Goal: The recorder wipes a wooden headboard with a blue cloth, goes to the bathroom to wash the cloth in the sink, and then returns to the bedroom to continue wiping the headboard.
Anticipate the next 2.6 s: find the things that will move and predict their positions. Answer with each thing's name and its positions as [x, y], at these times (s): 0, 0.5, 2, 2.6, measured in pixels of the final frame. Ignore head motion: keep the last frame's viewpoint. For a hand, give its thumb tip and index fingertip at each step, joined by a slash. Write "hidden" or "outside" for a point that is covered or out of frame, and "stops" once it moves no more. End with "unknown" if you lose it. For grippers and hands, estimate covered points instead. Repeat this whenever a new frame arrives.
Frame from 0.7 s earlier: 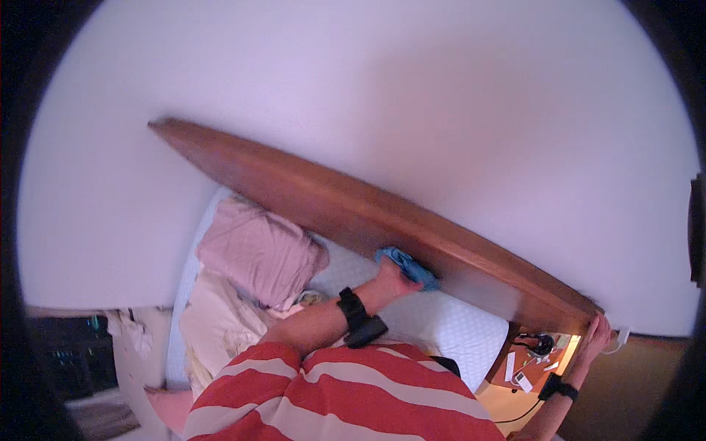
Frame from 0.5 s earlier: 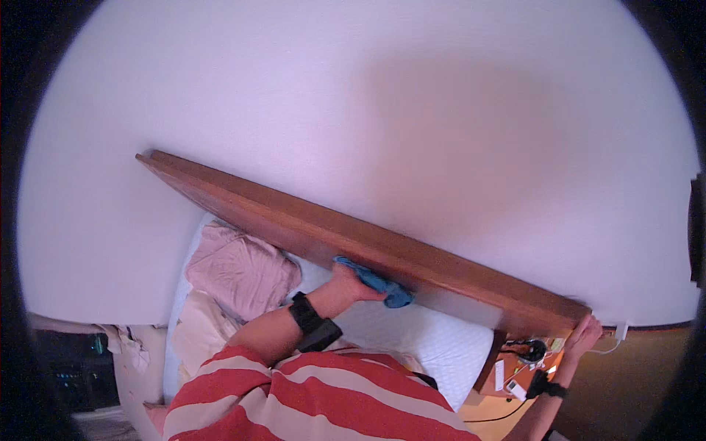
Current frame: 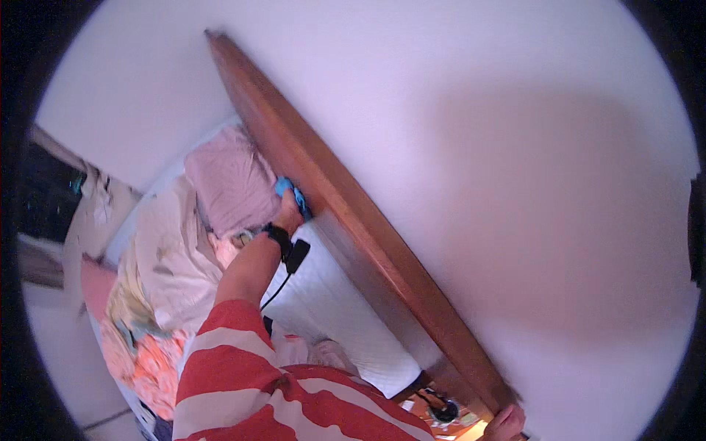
blue cloth: [295, 196] [382, 318] [321, 370] [245, 421]
left hand: [290, 183]/[306, 186] [374, 288]/[393, 296] [312, 366]/[323, 356] [233, 425]/[240, 414]
right hand: [513, 404]/[509, 408] [519, 399]/[518, 399] [519, 388]/[519, 391] [497, 402]/[510, 393]

